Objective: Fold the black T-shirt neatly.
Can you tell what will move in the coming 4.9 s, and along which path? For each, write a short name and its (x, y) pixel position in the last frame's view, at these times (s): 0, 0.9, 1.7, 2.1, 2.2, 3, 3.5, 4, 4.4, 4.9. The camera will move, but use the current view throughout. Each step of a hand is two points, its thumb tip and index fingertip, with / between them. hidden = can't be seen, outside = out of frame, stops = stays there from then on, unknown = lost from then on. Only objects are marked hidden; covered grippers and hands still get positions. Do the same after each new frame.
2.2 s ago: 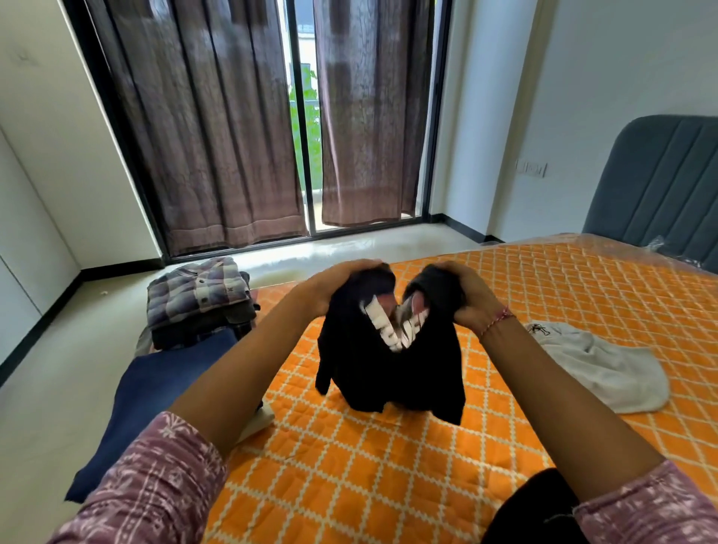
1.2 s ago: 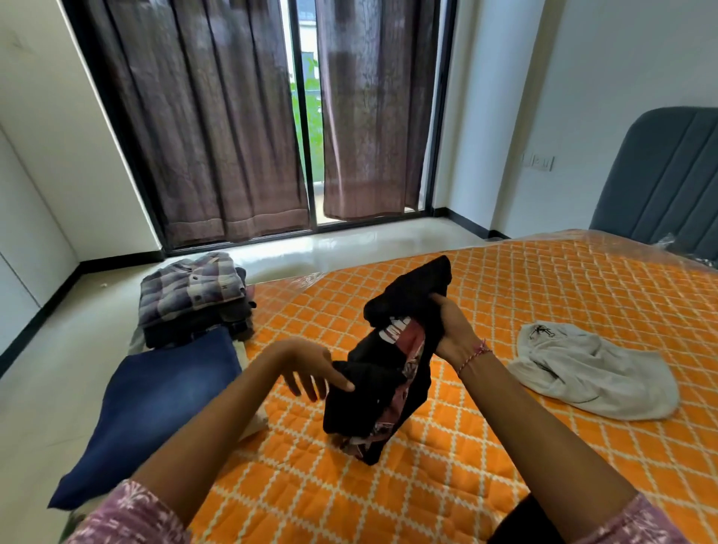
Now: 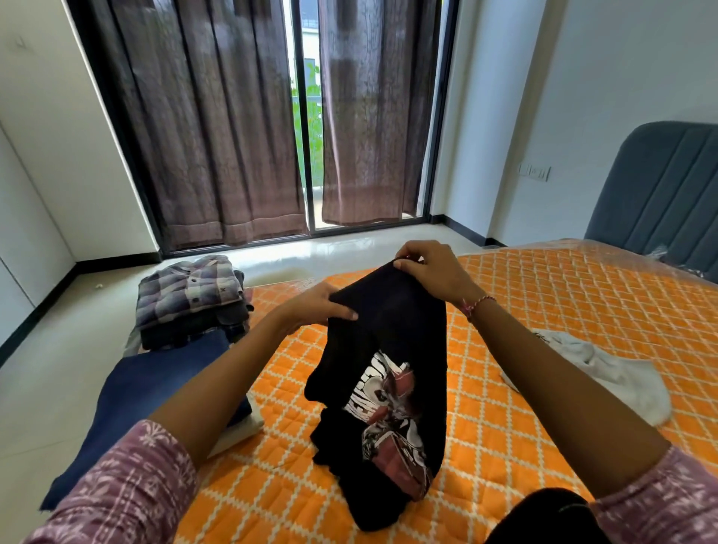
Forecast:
black Deadpool T-shirt: (381, 393) (390, 379) (393, 369) (397, 354) (394, 349) (398, 253) (383, 294) (385, 277) (391, 173) (381, 311)
left hand: (357, 316)/(360, 313) (336, 324)/(343, 323) (307, 288)/(307, 289) (335, 250)/(349, 251) (335, 248)/(347, 245) (334, 190)/(339, 148) (328, 231)/(318, 229) (348, 197)/(354, 194) (347, 121)/(346, 101) (324, 361)/(322, 337)
right hand: (396, 260)/(395, 263) (431, 249)/(433, 254) (486, 258)/(489, 257) (460, 269)/(457, 268) (468, 268)/(469, 271) (509, 145)/(501, 136) (481, 216)/(478, 224) (445, 192)/(443, 193) (473, 119)/(466, 84) (455, 365)/(445, 335)

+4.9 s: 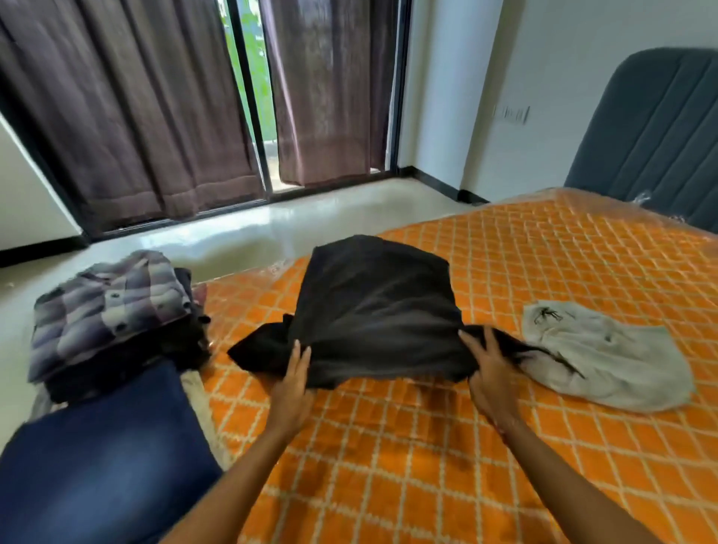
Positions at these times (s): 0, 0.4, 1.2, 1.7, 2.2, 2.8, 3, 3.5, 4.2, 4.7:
black Deadpool T-shirt: (379, 314) (384, 352) (392, 397) (397, 402) (411, 403) (399, 382) (395, 365) (396, 341) stops
left hand: (313, 387)/(306, 353) (326, 455)/(326, 452) (448, 444)/(428, 420) (481, 473)/(452, 425) (476, 508)/(445, 459) (411, 365)/(400, 339) (413, 331)/(399, 306) (411, 329)/(393, 315) (323, 259)/(317, 262) (351, 287)/(337, 274)
right hand: (480, 375)/(462, 337) (472, 445)/(460, 429) (544, 414)/(568, 419) (602, 442)/(604, 439) (612, 418)/(619, 412) (476, 320)/(479, 330) (454, 297)/(459, 306) (448, 274)/(445, 278) (458, 263)/(457, 264) (424, 283)/(441, 274)

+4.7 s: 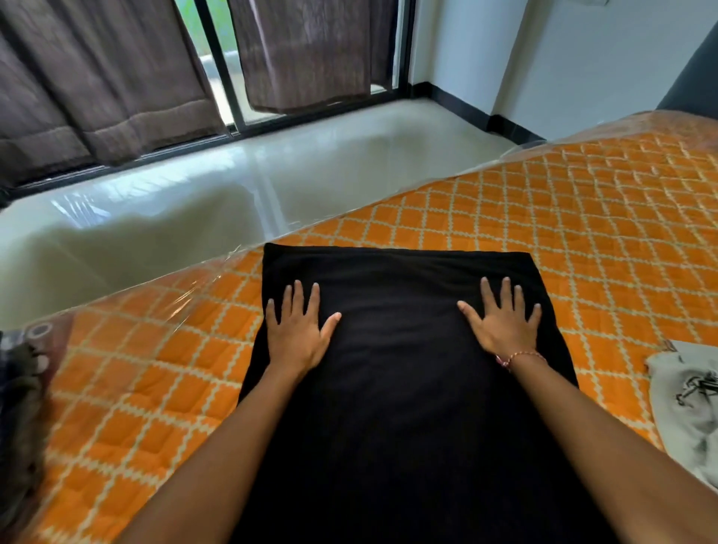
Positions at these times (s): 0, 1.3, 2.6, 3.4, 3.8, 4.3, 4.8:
black Deadpool T-shirt: (404, 415) outside outside (466, 469) (454, 404) (450, 412) (436, 400)
left hand: (333, 314)/(310, 286) outside outside (288, 394)/(285, 364) (269, 297)/(288, 291) (360, 287)/(350, 300) (350, 272)/(349, 280)
right hand: (462, 304)/(491, 281) outside outside (321, 382)/(331, 355) (292, 303)/(298, 292) (390, 278)/(377, 285) (391, 275)/(385, 258)

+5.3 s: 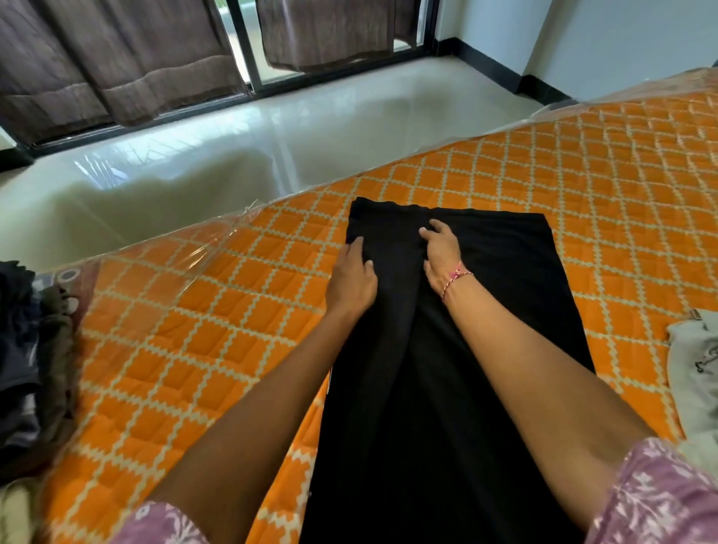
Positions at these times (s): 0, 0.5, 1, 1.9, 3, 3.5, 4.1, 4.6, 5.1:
black Deadpool T-shirt: (443, 376) (489, 483) outside outside (481, 505) (473, 377) (446, 354) (464, 366) (420, 372)
left hand: (364, 265)/(354, 238) (337, 437)/(310, 399) outside outside (384, 398)/(354, 371) (386, 272)/(361, 282) (355, 242)/(338, 223) (460, 286)/(436, 252) (416, 257)/(412, 255)
right hand: (422, 239)/(424, 226) (395, 503)/(415, 502) (419, 538)/(423, 521) outside (456, 427)/(454, 433) (397, 285)/(394, 293) (429, 246)/(438, 221) (542, 275)/(547, 273) (434, 322)/(445, 304)

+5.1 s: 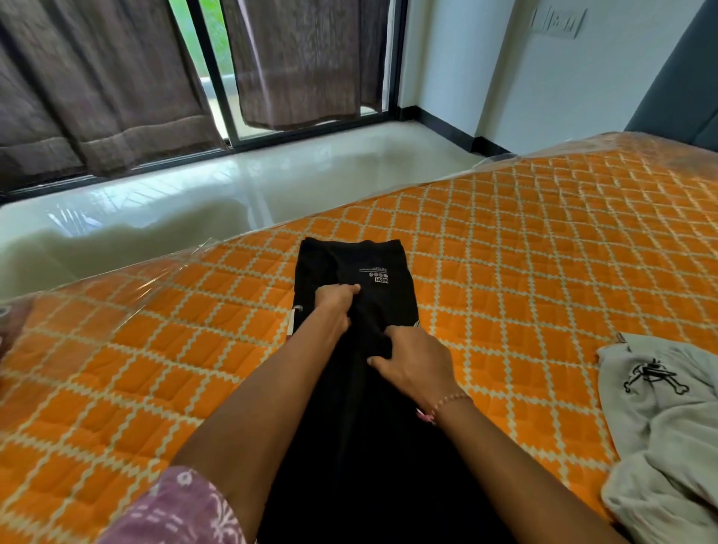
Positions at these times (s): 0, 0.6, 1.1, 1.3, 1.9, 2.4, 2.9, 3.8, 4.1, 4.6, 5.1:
black Deadpool T-shirt: (365, 404) (380, 472) outside outside outside outside outside (359, 512) (361, 447) (350, 397) (358, 395)
left hand: (361, 288)/(359, 288) (378, 369)/(365, 333) outside/(476, 542) outside outside outside outside (356, 434)/(336, 407) (334, 410)/(331, 398) (334, 328)/(328, 318) (334, 329)/(331, 319)
right hand: (375, 350)/(388, 332) (400, 384)/(411, 366) outside outside outside outside outside (384, 426)/(377, 410) (343, 343)/(337, 330) (340, 271)/(347, 277) (392, 255)/(415, 262)

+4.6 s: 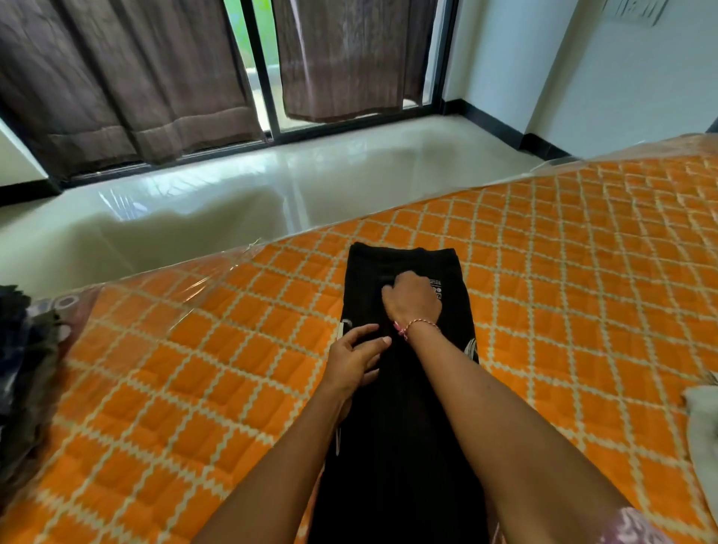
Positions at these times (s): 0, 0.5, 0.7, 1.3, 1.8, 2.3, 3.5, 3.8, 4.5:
black Deadpool T-shirt: (398, 415) (407, 412) (407, 402) (402, 405) (410, 505) outside outside outside outside
left hand: (386, 342)/(378, 329) (385, 342)/(383, 332) (388, 334)/(382, 331) (370, 263)/(358, 249) (341, 369)/(337, 316) (288, 508)/(317, 479) unknown
right hand: (393, 281)/(398, 287) (447, 266)/(470, 274) (448, 257)/(453, 264) (439, 279)/(442, 277) (483, 407)/(475, 386) outside/(480, 507) outside outside outside

